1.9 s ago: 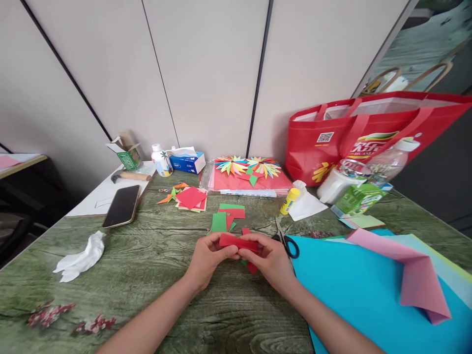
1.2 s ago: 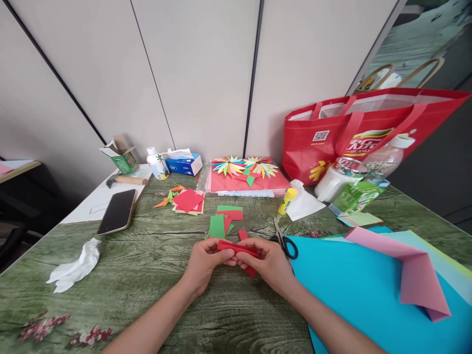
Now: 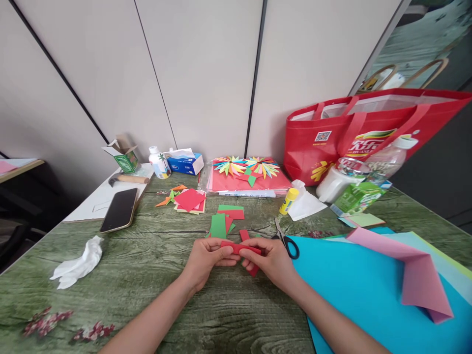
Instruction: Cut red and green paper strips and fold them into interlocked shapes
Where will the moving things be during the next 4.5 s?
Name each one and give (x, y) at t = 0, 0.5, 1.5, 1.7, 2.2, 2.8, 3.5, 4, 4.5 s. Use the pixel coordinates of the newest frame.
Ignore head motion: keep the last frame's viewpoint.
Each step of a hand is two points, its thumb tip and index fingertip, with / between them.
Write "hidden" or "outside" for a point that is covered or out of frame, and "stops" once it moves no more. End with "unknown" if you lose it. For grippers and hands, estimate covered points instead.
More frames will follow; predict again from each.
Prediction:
right hand: (240, 250)/(238, 250) (241, 249)/(238, 248) (240, 251)/(235, 249) (240, 252)/(235, 250) (240, 253)/(240, 250) (243, 259)/(238, 255) (239, 259)/(237, 246) (240, 254)/(238, 244) (241, 253)/(240, 246)

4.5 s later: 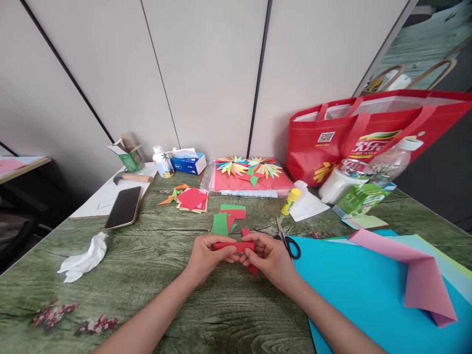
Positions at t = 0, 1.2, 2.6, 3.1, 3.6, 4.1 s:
red paper strip: (235, 247) (238, 249) (247, 232) stops
green paper strip: (221, 224) (221, 224) (221, 231) (222, 225) (239, 245) (238, 247)
red paper strip: (230, 222) (230, 222) (230, 225) (219, 239) (223, 229) (223, 229)
left hand: (239, 248)/(237, 244) (241, 255)/(238, 240) (224, 243)/(226, 226) (207, 230)/(209, 224) (232, 238)/(230, 232) (233, 240)/(234, 237)
right hand: (243, 251)/(242, 244) (248, 252)/(236, 251) (252, 246)/(241, 241) (238, 260)/(236, 242) (247, 243)/(247, 240) (240, 260)/(239, 247)

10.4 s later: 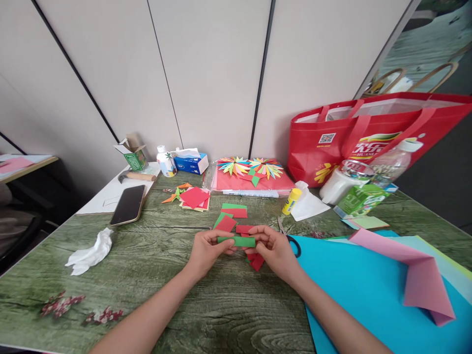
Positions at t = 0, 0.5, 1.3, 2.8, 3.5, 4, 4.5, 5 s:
green paper strip: (237, 242) (244, 246) (244, 249) (250, 234) (246, 232) stops
red paper strip: (224, 225) (224, 225) (224, 225) (222, 231) (222, 227) (244, 247) (245, 239) (243, 241)
left hand: (237, 242)/(236, 236) (246, 254)/(243, 242) (243, 257)/(241, 245) (220, 237)/(215, 215) (223, 233)/(215, 211) (240, 251)/(238, 227) (242, 250)/(233, 224) (238, 242)/(236, 235)
right hand: (254, 247)/(250, 235) (248, 249)/(243, 248) (247, 252)/(238, 252) (260, 241)/(251, 245) (260, 239)/(250, 224) (242, 254)/(241, 247) (246, 244)/(248, 233) (244, 246)/(243, 240)

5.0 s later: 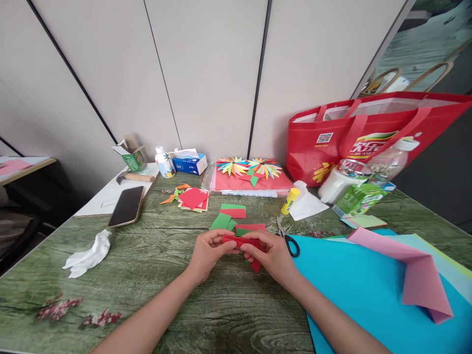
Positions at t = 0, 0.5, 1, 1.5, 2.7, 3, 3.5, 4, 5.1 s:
left hand: (237, 243)/(235, 236) (237, 244)/(236, 238) (237, 244)/(235, 238) (238, 244)/(236, 240) (235, 243)/(233, 240) (236, 244)/(233, 241) (241, 250)/(236, 245) (244, 254)/(245, 242) (244, 249)/(244, 246)
right hand: (243, 247)/(241, 241) (242, 245)/(243, 246) stops

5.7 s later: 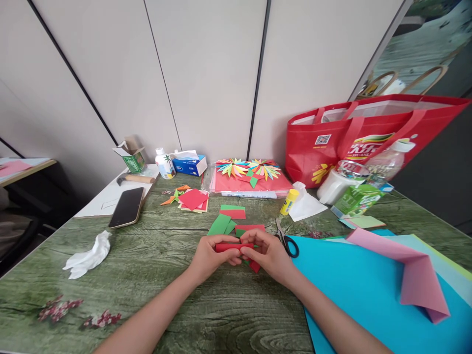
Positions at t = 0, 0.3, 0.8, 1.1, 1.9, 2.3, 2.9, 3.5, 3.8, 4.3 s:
red paper strip: (233, 247) (239, 245) (241, 247) (241, 249) (246, 246) (246, 249) (249, 230) (244, 233) (255, 244) (255, 244)
green paper strip: (219, 226) (219, 226) (219, 226) (219, 226) (219, 226) (219, 226) (219, 227) (215, 221) (232, 229) (241, 238)
left hand: (242, 251)/(241, 241) (240, 248)/(240, 238) (243, 254)/(241, 242) (242, 256)/(239, 243) (240, 248)/(238, 241) (240, 251)/(239, 242) (223, 236)/(216, 217) (216, 230)/(204, 209) (228, 241)/(218, 214) (232, 246)/(224, 217)
right hand: (243, 248)/(243, 242) (244, 247)/(247, 243) (243, 249)/(240, 249) (242, 252)/(235, 251) (246, 249)/(238, 245) (248, 252)/(235, 248) (255, 232)/(251, 231) (249, 241)/(243, 230) (245, 246)/(248, 219) (243, 252)/(244, 238)

